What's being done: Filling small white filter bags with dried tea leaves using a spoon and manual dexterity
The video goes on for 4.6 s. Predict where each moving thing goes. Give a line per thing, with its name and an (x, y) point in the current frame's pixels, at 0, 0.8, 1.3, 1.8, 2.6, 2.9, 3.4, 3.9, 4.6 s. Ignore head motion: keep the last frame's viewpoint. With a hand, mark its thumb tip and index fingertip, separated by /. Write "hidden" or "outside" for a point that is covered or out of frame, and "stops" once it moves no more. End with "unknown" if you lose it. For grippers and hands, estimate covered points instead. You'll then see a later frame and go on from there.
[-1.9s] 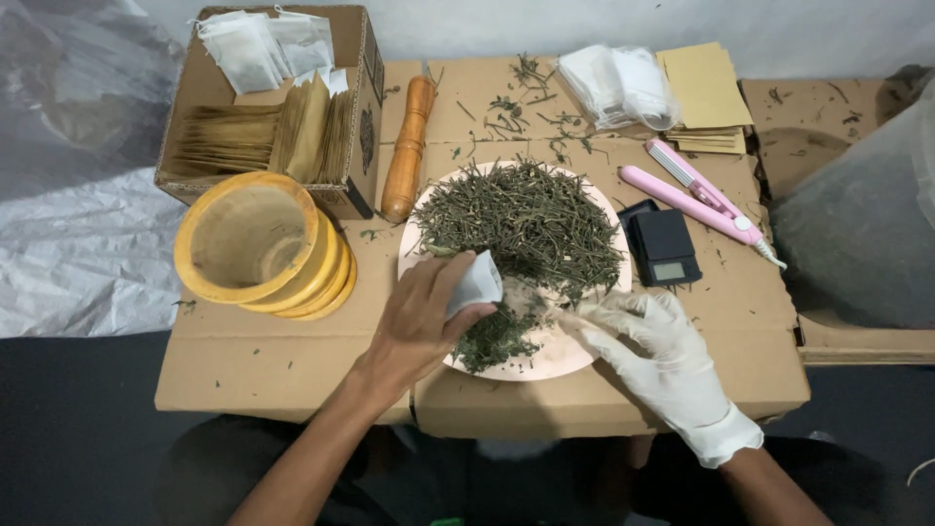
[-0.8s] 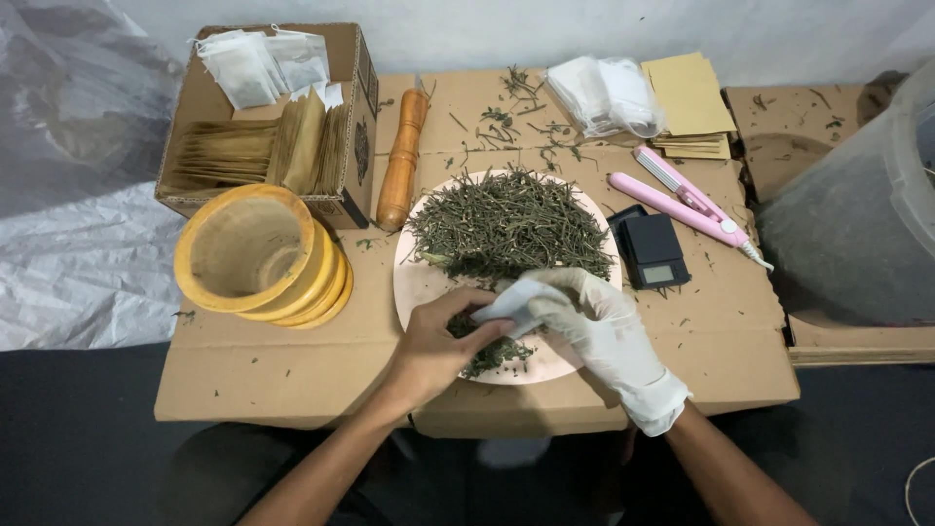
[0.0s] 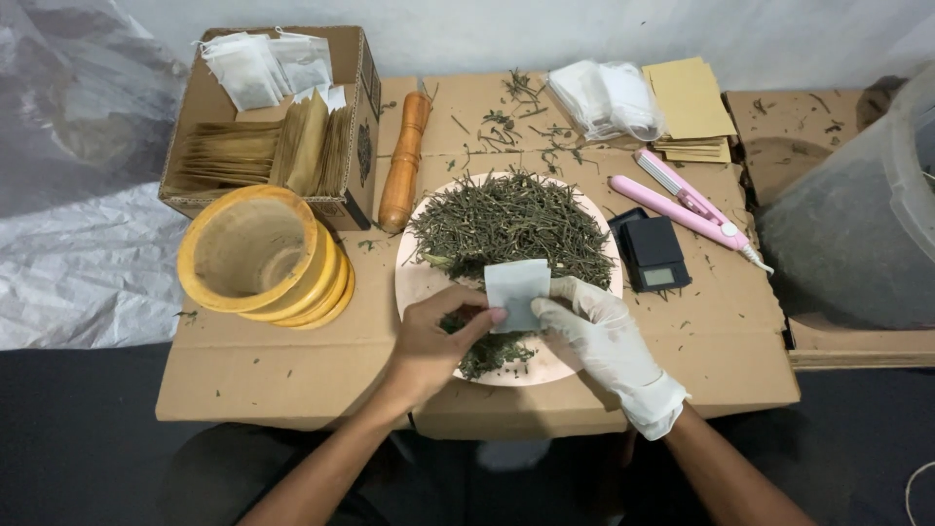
small white filter bag: (517, 295) (526, 295) (520, 302) (507, 295) (501, 299) (500, 297) (488, 299) (488, 301) (503, 322)
left hand: (503, 316)/(501, 309) (511, 326)/(502, 296) (514, 320)/(507, 306) (506, 314)/(505, 307) (505, 317)/(510, 301) (505, 317)/(509, 287) (498, 316)/(501, 284) (499, 324)/(501, 294) (507, 325)/(509, 312)
right hand: (525, 309)/(523, 293) (504, 317)/(507, 295) (504, 332)/(499, 308) (521, 333)/(521, 314) (516, 329)/(518, 320) (516, 329)/(517, 320) (504, 337)/(510, 317) (514, 333)/(517, 323) (515, 340)/(515, 329)

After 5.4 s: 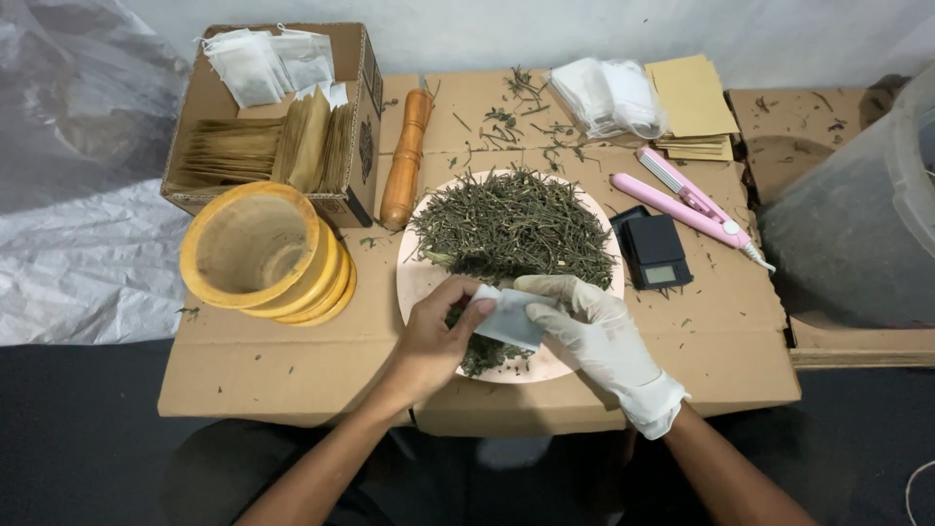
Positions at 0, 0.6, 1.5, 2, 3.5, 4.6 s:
small white filter bag: (513, 316) (512, 316) (522, 297) (514, 288) (488, 278) (482, 277)
black pocket digital scale: (654, 251) (654, 251) (654, 251) (654, 251) (654, 251) (684, 264)
left hand: (493, 302)/(495, 307) (501, 311)/(499, 294) (517, 320)/(502, 301) (511, 315)/(491, 303) (493, 299)/(484, 290) (490, 300)/(477, 275)
right hand: (527, 301)/(526, 278) (530, 293)/(531, 274) (513, 325)/(510, 302) (520, 316)/(513, 294) (669, 277)/(692, 236) (667, 297)/(720, 223)

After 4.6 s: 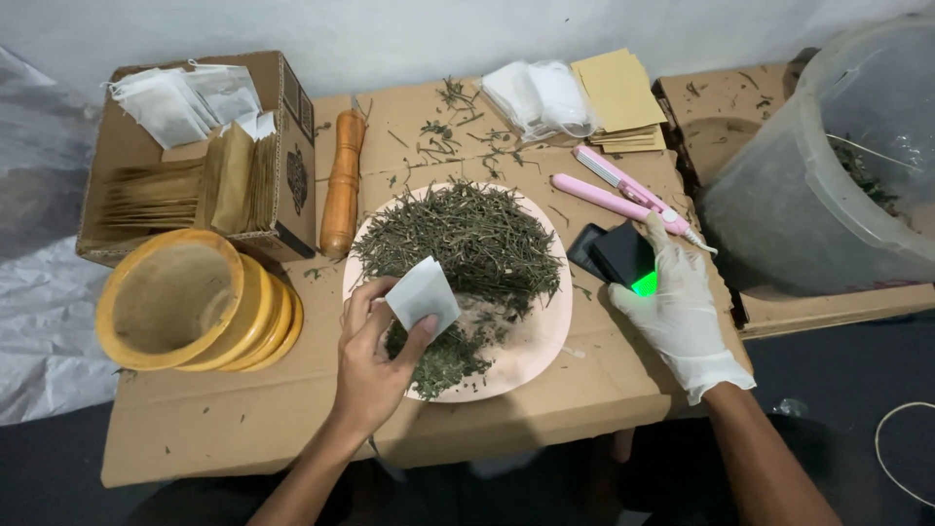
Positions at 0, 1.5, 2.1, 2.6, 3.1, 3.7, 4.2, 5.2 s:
small white filter bag: (422, 298) (456, 318) (452, 330) (449, 335) (452, 326) (456, 323) (453, 336) (450, 317)
left hand: (432, 322)/(418, 297) (458, 344)/(447, 334) (442, 341)/(439, 334) (434, 335)/(440, 330) (436, 331)/(436, 330) (446, 334)/(441, 323) (456, 348)/(441, 317) (448, 340)/(436, 308)
right hand: (614, 292)/(654, 213) (465, 351)/(465, 327) (477, 352)/(475, 336) (467, 354)/(463, 338) (478, 352)/(471, 336) (480, 348)/(475, 333) (464, 365)/(462, 337) (470, 342)/(466, 317)

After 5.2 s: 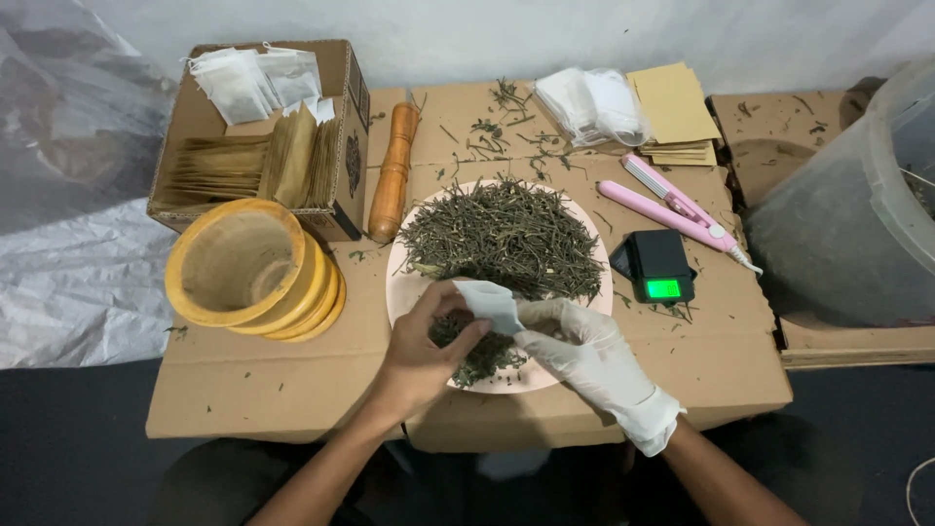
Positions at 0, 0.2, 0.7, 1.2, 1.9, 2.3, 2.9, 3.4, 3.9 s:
small white filter bag: (492, 307) (494, 299) (493, 306) (502, 307) (500, 311) (504, 306) (520, 313) (522, 316) (512, 309)
left hand: (490, 329)/(480, 297) (491, 333)/(475, 292) (488, 328)/(474, 283) (498, 334)/(475, 287) (497, 334)/(497, 307) (496, 337)/(486, 302) (496, 332)/(495, 305) (503, 339)/(503, 321) (494, 332)/(493, 319)
right hand: (510, 333)/(507, 309) (502, 339)/(503, 310) (501, 345)/(505, 319) (501, 352)/(504, 320) (499, 341)/(502, 322) (498, 346)/(497, 322) (492, 337)/(490, 310) (505, 338)/(498, 308) (509, 336)/(504, 312)

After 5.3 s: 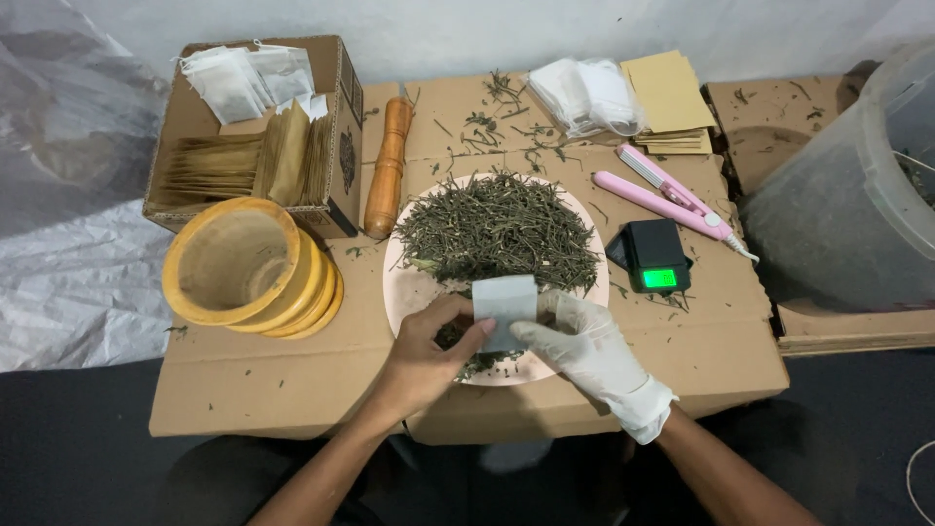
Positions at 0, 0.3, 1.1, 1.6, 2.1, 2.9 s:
small white filter bag: (505, 311) (504, 327) (669, 235) stops
left hand: (491, 321)/(494, 321) (490, 330)/(487, 323) (471, 316)/(475, 298) (473, 312)/(480, 301) (471, 317)/(479, 289) (477, 320)/(483, 286)
right hand: (494, 327)/(493, 312) (504, 322)/(504, 305) (687, 225)/(696, 211) (718, 238)/(735, 234) (698, 235)/(725, 240) (705, 225)/(736, 198)

